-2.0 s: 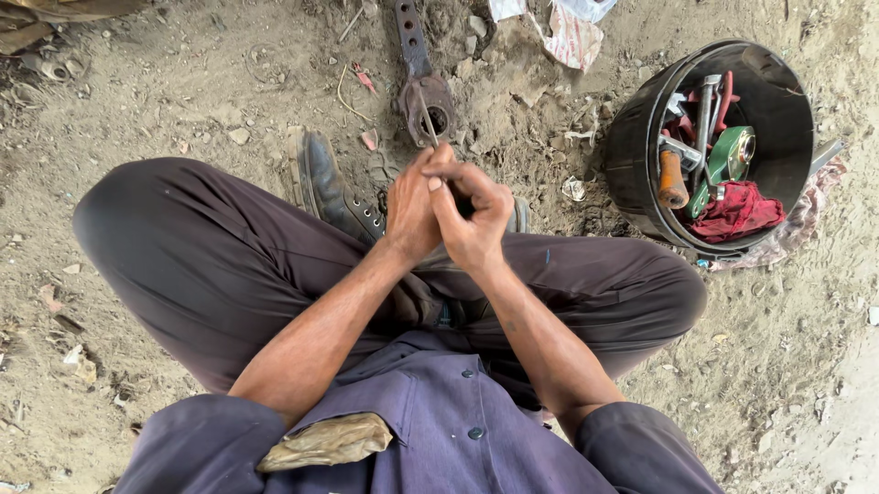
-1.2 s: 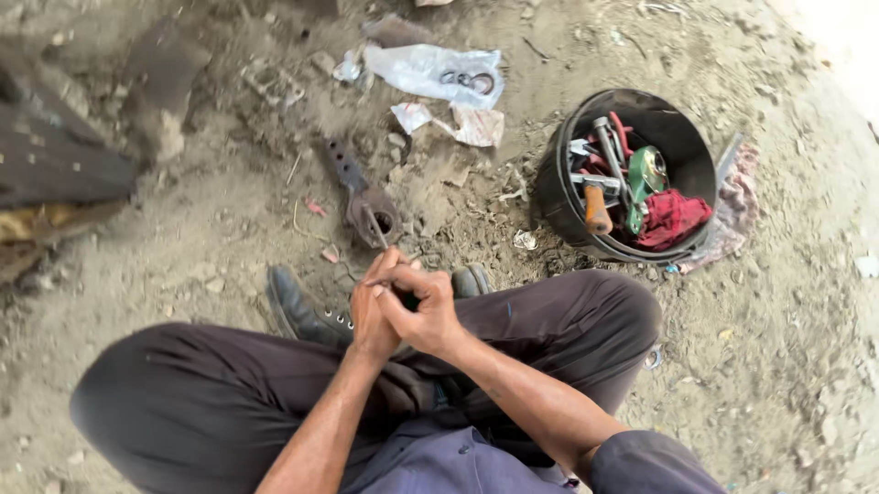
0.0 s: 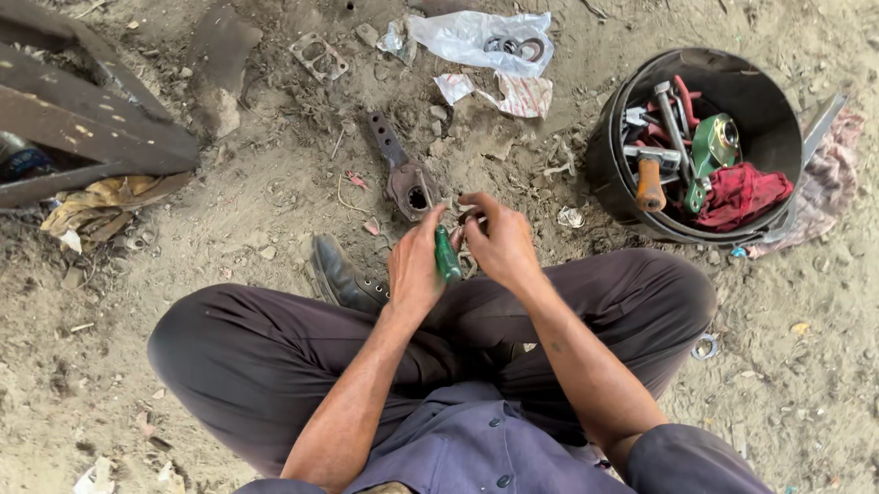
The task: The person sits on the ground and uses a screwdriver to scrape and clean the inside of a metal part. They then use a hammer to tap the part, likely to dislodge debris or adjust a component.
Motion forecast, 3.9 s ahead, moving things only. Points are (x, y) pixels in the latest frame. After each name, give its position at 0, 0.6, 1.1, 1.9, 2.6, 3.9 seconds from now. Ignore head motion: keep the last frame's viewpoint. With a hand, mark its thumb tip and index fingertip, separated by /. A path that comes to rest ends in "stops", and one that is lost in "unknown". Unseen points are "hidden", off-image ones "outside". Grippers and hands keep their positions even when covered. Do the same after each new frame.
green-handled screwdriver: (439, 231) (448, 247) (450, 246) (458, 233) (457, 229) (457, 217)
left hand: (457, 236)/(443, 203) (485, 271)/(462, 225) (487, 287)/(464, 229) (434, 237)/(432, 215) (431, 234)/(435, 209) (435, 232)/(433, 204)
right hand: (471, 218)/(464, 200) (437, 235)/(429, 218) (452, 226)/(440, 211) (445, 226)/(444, 209) (443, 224)/(444, 204) (440, 214)/(438, 192)

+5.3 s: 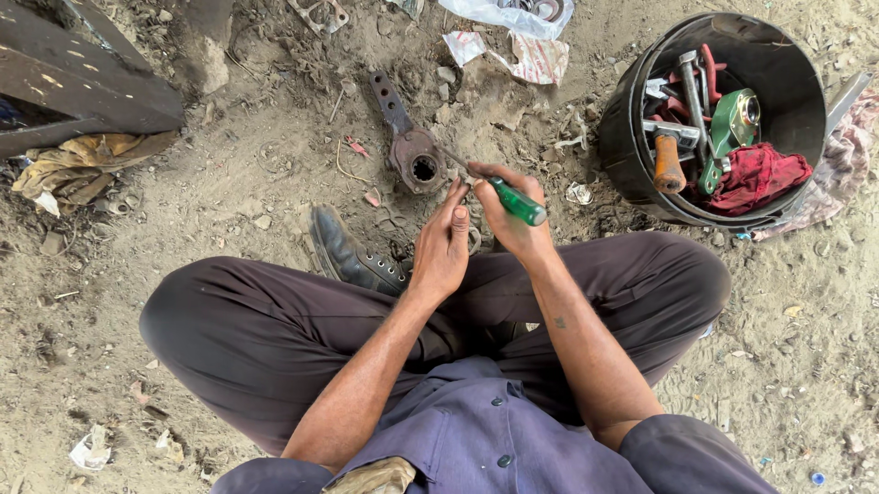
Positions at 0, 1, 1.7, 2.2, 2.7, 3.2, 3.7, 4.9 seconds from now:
green-handled screwdriver: (494, 184) (507, 182) (503, 189) (505, 188) (498, 202) (494, 196) (510, 194) (427, 215)
left hand: (462, 209)/(462, 184) (406, 186)/(416, 169) (407, 186)/(416, 168) (408, 187)/(416, 169) (407, 185)/(415, 169) (406, 185)/(415, 168) (408, 186)/(417, 169) (349, 186)/(372, 171)
right hand: (482, 181)/(473, 162) (493, 180)/(486, 165) (491, 190)/(480, 178) (493, 187)/(484, 176) (486, 194)/(474, 189) (484, 190)/(475, 181) (497, 187)/(485, 181) (413, 223)/(425, 206)

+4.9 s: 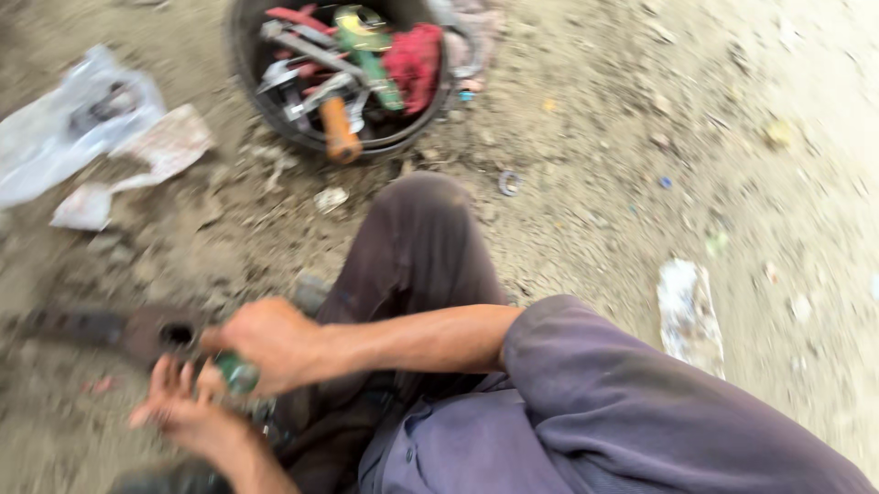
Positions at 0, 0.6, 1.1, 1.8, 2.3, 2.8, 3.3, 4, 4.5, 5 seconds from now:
green-handled screwdriver: (227, 366) (203, 359) (206, 381) (206, 373) (210, 382) (234, 376) (159, 405) (220, 292) (203, 343) (207, 342)
left hand: (139, 419)/(163, 364) (111, 349)/(145, 339) (120, 344)/(152, 339) (139, 346)/(168, 342) (190, 372)/(213, 361) (204, 355)/(233, 346) (50, 452)/(91, 417) (295, 313)/(264, 302) (266, 320)/(165, 351) (250, 324)/(190, 323)
right hand: (218, 390)/(217, 360) (188, 379)/(179, 356) (203, 396)/(199, 381) (197, 390)/(190, 372) (180, 396)/(197, 384) (214, 397)/(188, 384) (212, 382)/(188, 355) (231, 261)/(229, 258) (208, 326)/(206, 320) (212, 325)/(220, 321)

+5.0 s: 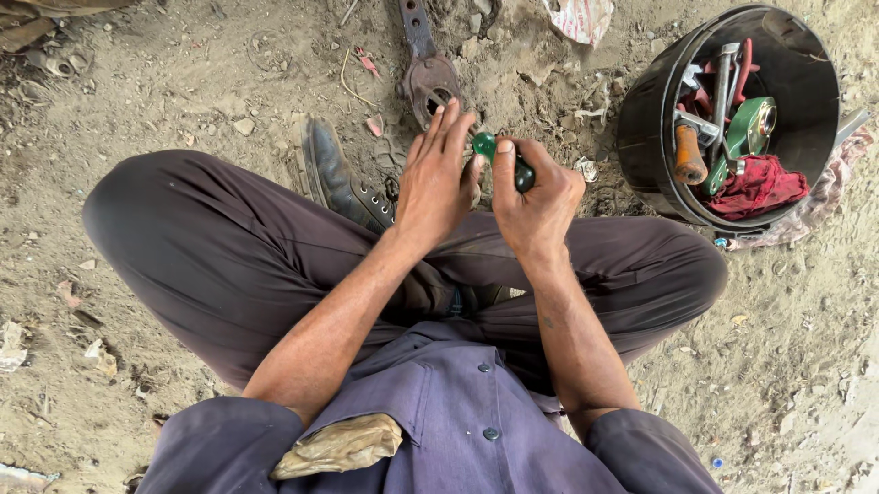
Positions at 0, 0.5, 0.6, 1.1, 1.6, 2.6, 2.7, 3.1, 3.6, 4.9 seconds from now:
green-handled screwdriver: (482, 143) (497, 161) (505, 165) (498, 161) (502, 160) (509, 160) (507, 158) (522, 152) (517, 150) (493, 156)
left hand: (475, 162)/(464, 115) (490, 181)/(482, 142) (500, 186)/(491, 141) (490, 185)/(480, 135) (495, 186)/(485, 132) (505, 199)/(490, 132) (505, 200)/(487, 133) (516, 204)/(504, 126) (511, 199)/(506, 124) (489, 177)/(478, 116)
right hand: (507, 142)/(501, 144) (529, 157)/(519, 153) (536, 154)/(527, 155) (530, 152)/(520, 155) (536, 154)/(525, 155) (542, 150)/(534, 155) (542, 146)/(531, 152) (559, 140)/(551, 146) (551, 142)/(545, 143) (527, 142)/(518, 146)

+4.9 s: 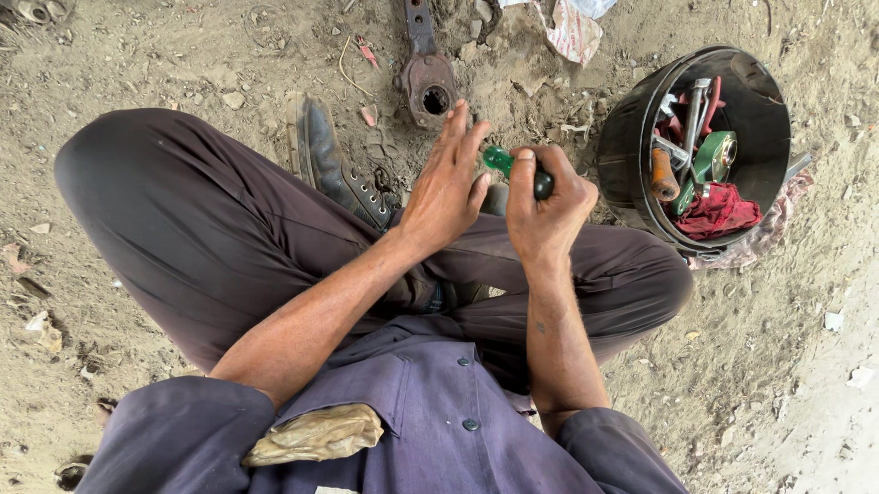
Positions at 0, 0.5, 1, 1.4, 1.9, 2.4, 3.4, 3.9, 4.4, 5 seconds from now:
green-handled screwdriver: (493, 158) (493, 176) (487, 160) (480, 169) (480, 162) (487, 168) (487, 169) (481, 148) (475, 135) (461, 131)
left hand: (482, 180)/(478, 119) (470, 177)/(482, 162) (459, 164)/(479, 133) (454, 171)/(468, 153) (455, 161)/(466, 134) (461, 164)/(478, 143) (460, 171)/(476, 146) (448, 138)/(471, 102) (453, 132)/(467, 98) (450, 138)/(457, 97)
right hand: (528, 148)/(518, 151) (524, 158)/(521, 166) (518, 152)/(513, 153) (510, 159)/(506, 164) (509, 154)/(503, 156) (522, 154)/(516, 157) (514, 157)/(513, 163) (482, 156)/(488, 135) (482, 154)/(494, 121) (465, 149)/(474, 117)

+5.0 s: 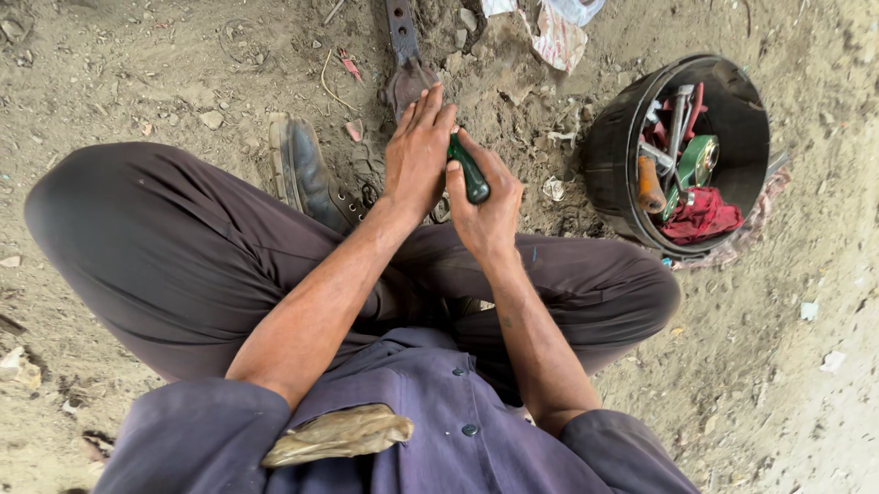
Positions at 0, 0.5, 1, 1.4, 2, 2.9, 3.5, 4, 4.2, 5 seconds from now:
green-handled screwdriver: (453, 145) (457, 148) (460, 148) (455, 143) (462, 136) (468, 112) (461, 133) stops
left hand: (441, 147)/(446, 106) (435, 156)/(443, 117) (443, 150)/(451, 115) (437, 146)/(445, 112) (445, 135)/(454, 103) (440, 99)/(424, 73) (447, 103)/(441, 89) (450, 102)/(444, 97) (454, 105)/(451, 109) (454, 104)/(450, 104)
right hand: (457, 164)/(466, 132) (460, 168)/(465, 137) (464, 163)/(472, 136) (457, 164)/(465, 136) (469, 151)/(481, 136) (481, 139)/(485, 136) (473, 150)/(483, 130) stops

